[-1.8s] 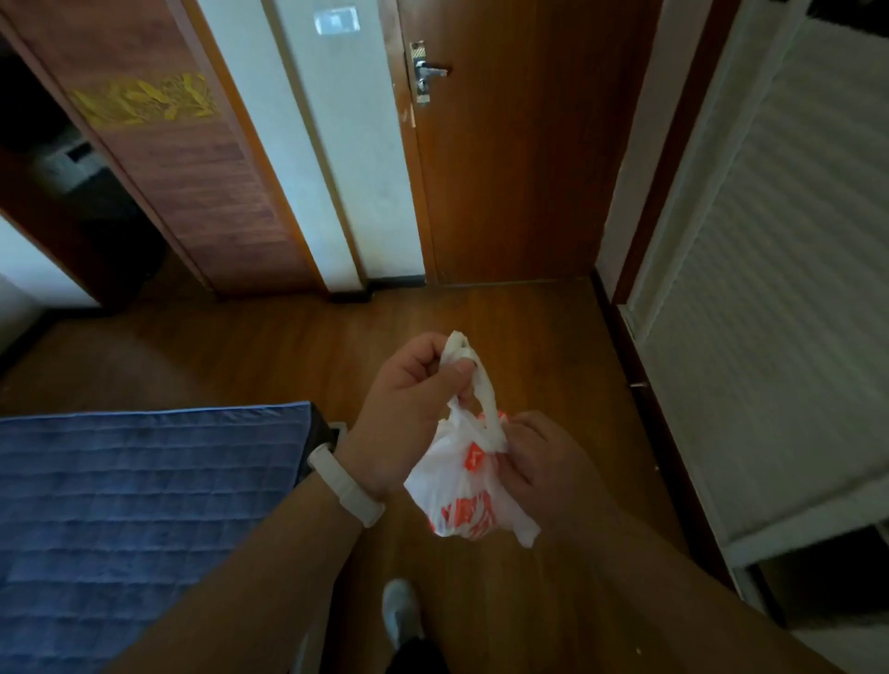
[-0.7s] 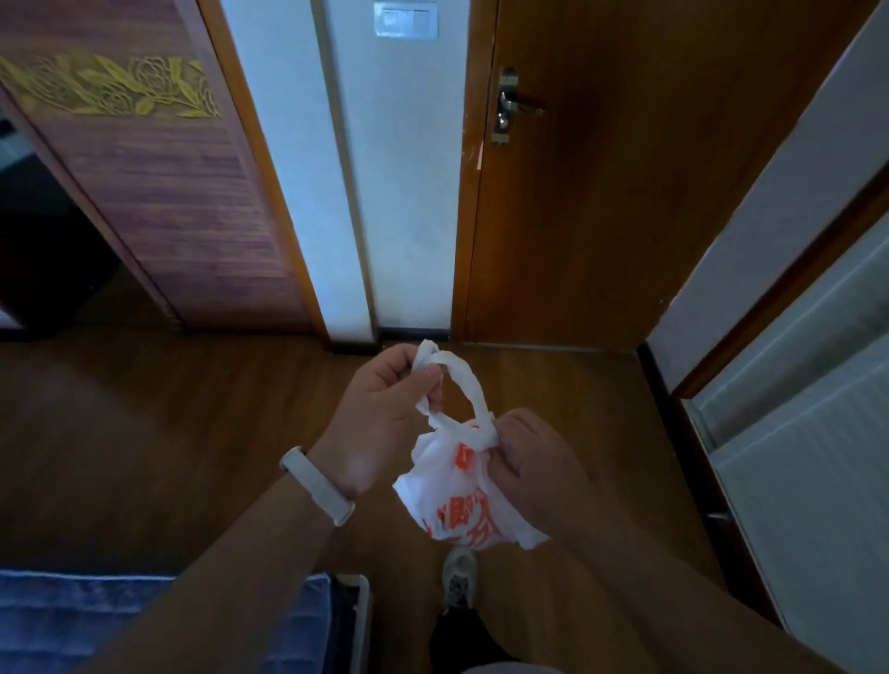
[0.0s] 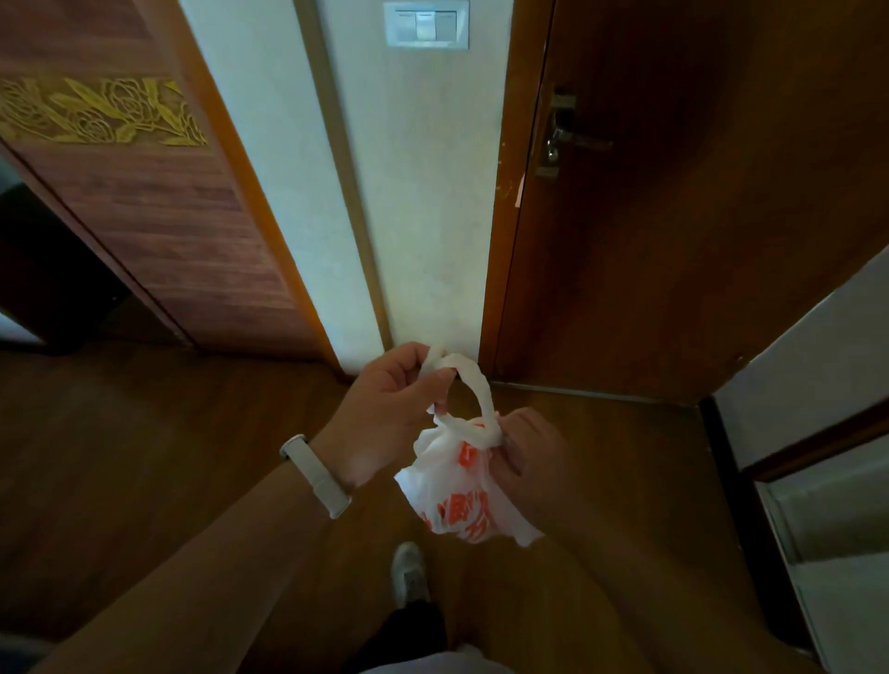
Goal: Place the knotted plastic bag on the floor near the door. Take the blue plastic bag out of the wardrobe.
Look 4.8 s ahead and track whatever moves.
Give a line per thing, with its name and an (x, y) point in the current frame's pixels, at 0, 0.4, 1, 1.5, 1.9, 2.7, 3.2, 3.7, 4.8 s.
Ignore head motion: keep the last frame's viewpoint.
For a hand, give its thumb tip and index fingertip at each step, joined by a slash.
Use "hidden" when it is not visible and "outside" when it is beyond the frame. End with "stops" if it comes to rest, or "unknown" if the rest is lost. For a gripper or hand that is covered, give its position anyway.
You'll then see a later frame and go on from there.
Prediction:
knotted white plastic bag with red print: (460, 481) (458, 374) (440, 320) (441, 362) (446, 386) (433, 391) (424, 405) (424, 405) hidden
left hand: (446, 369)/(452, 382) (451, 252)/(455, 258) (436, 217)/(435, 217) (426, 297)/(425, 298) (438, 340)/(436, 340) (426, 355)/(415, 351) (417, 321)/(409, 309) (417, 276)/(414, 263) outside
right hand: (486, 440)/(494, 443) (474, 337)/(483, 342) (451, 284)/(457, 284) (449, 332)/(454, 332) (455, 372)/(455, 365) (446, 371)/(443, 362) (439, 326)/(439, 321) (445, 277)/(450, 271) outside

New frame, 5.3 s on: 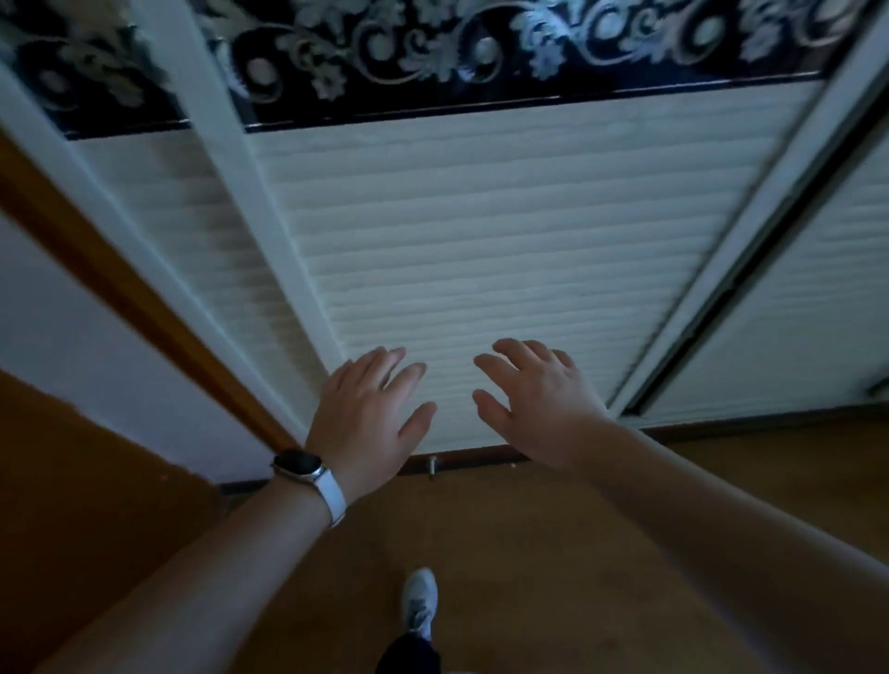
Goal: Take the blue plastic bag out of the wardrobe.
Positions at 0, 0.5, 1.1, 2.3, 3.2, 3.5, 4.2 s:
left hand: (429, 403)/(418, 370) (599, 334)/(597, 322) outside outside outside outside outside
right hand: (478, 394)/(481, 357) (658, 355)/(681, 337) outside outside outside outside outside

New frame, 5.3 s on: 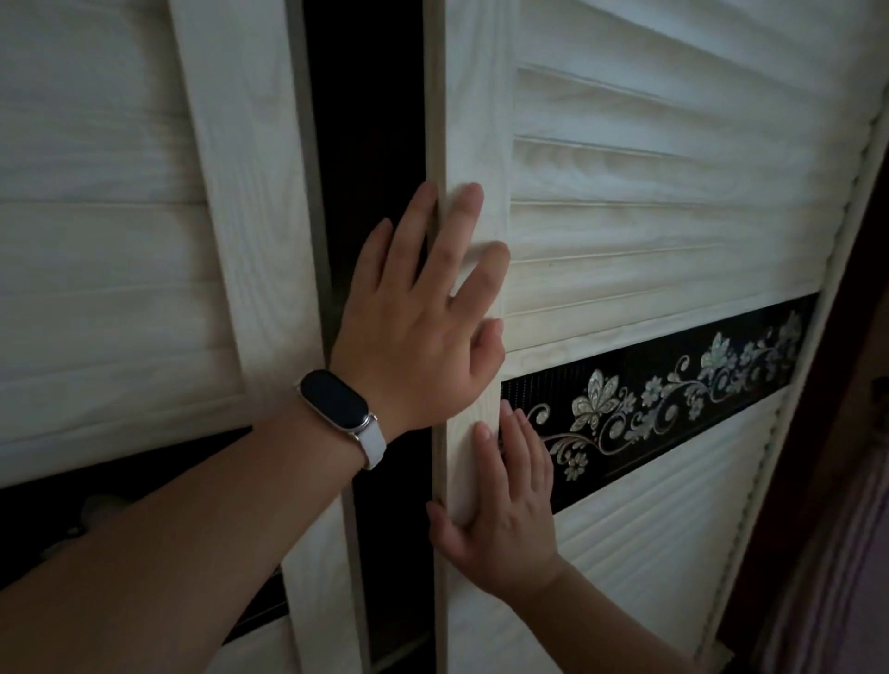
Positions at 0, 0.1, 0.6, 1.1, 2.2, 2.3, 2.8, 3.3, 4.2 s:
white sliding wardrobe door with black floral band: (664, 395) (682, 387) (770, 360) (805, 344) (824, 348) stops
blue plastic bag: hidden hidden (467, 497) (467, 497) (467, 497) (467, 497) (467, 497) (467, 497) (523, 524)
left hand: (482, 314)/(484, 245) (512, 310)/(514, 242) (631, 296)/(634, 237) (681, 285)/(683, 237) (599, 414)/(589, 362) (560, 455)/(544, 406) (463, 577)/(433, 544) (445, 580)/(422, 559) (530, 594)/(525, 588)
right hand: (430, 491)/(479, 418) (456, 479)/(505, 410) (570, 432)/(610, 374) (626, 406)/(661, 356) (654, 451)/(641, 414) (635, 479)/(614, 445) (529, 550)/(509, 521) (490, 575)/(484, 549) (587, 606)/(566, 573)

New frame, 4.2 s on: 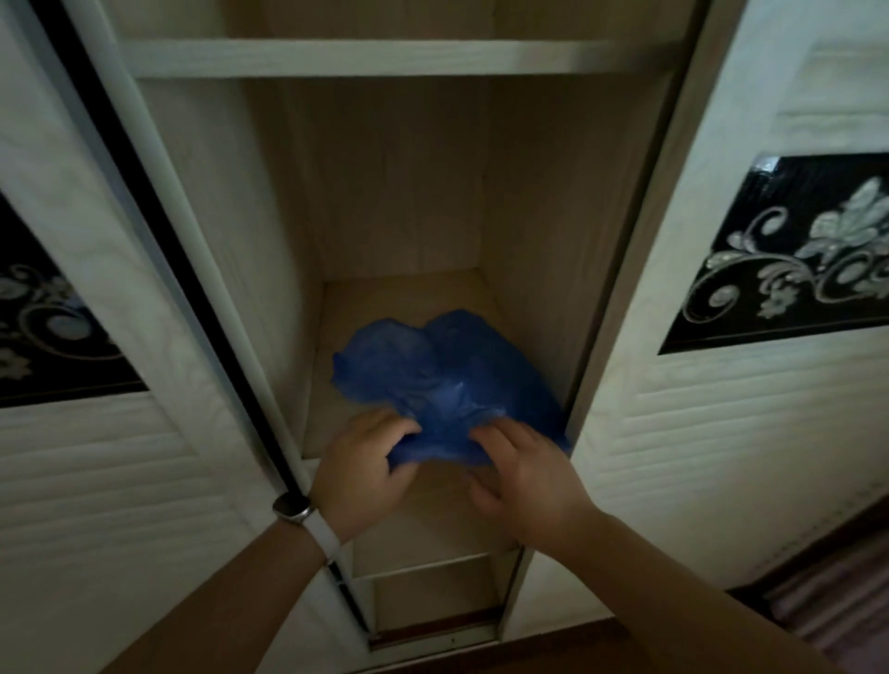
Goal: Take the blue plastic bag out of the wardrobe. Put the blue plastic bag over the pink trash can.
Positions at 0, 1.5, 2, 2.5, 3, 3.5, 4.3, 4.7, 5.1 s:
blue plastic bag: (447, 385) outside outside hidden hidden hidden hidden hidden hidden
left hand: (416, 447)/(418, 441) outside outside unknown
right hand: (472, 476)/(470, 441) outside unknown

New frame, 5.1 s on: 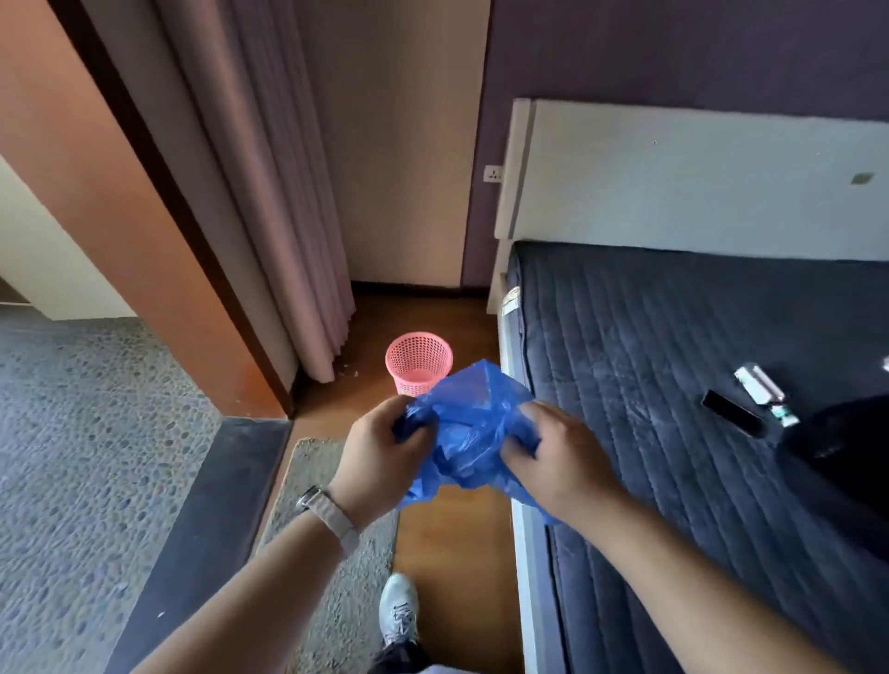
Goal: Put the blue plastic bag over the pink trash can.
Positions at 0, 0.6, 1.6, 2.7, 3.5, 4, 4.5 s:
blue plastic bag: (469, 431) (452, 277) (451, 170) (347, 184) (387, 268) (412, 319) (427, 320)
left hand: (430, 423)/(423, 430) (425, 273)/(415, 276) (433, 172)/(428, 176) (332, 197)/(336, 190) (389, 272)/(392, 276) (413, 328)/(416, 325) (427, 327)/(431, 330)
right hand: (508, 438)/(529, 445) (477, 285)/(480, 277) (466, 171)/(466, 169) (360, 178)/(361, 176) (390, 263)/(391, 264) (407, 316)/(412, 316) (423, 316)/(427, 314)

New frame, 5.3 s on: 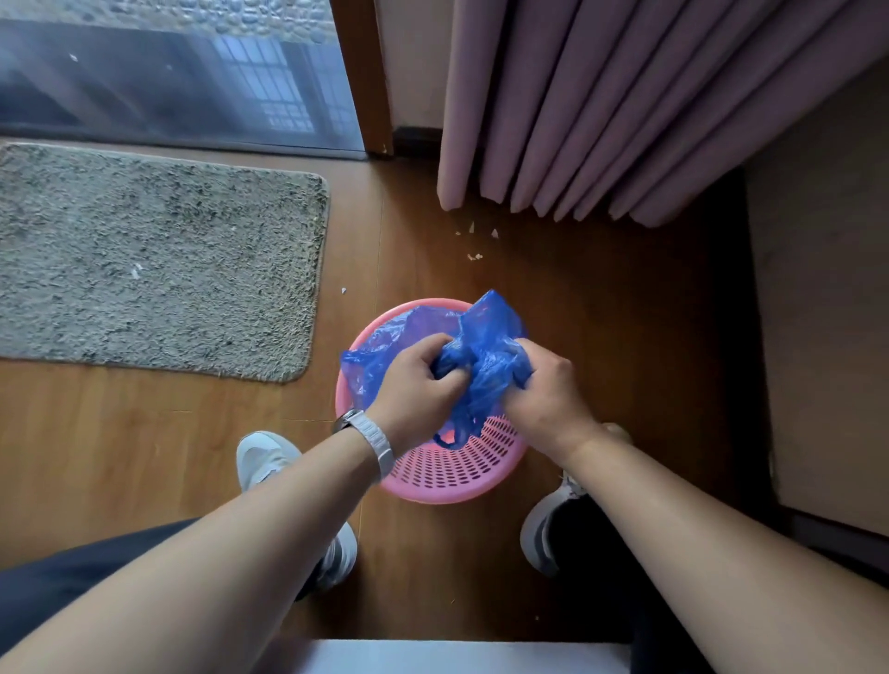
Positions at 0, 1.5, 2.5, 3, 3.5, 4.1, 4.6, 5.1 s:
blue plastic bag: (465, 361) (425, 391) (458, 385) (456, 390) (411, 396) (431, 387) (449, 392) (454, 370)
left hand: (462, 368)/(465, 375) (344, 388)/(335, 391) (431, 411)/(403, 378) (395, 384)/(388, 388) (403, 396)/(396, 400) (385, 407)/(381, 411) (369, 436)/(352, 430) (425, 374)/(427, 363)
right hand: (482, 368)/(494, 375) (516, 414)/(516, 389) (531, 410)/(530, 400) (560, 406)/(552, 399) (434, 418)/(426, 391) (466, 426)/(475, 387) (520, 410)/(543, 399) (504, 399)/(499, 364)

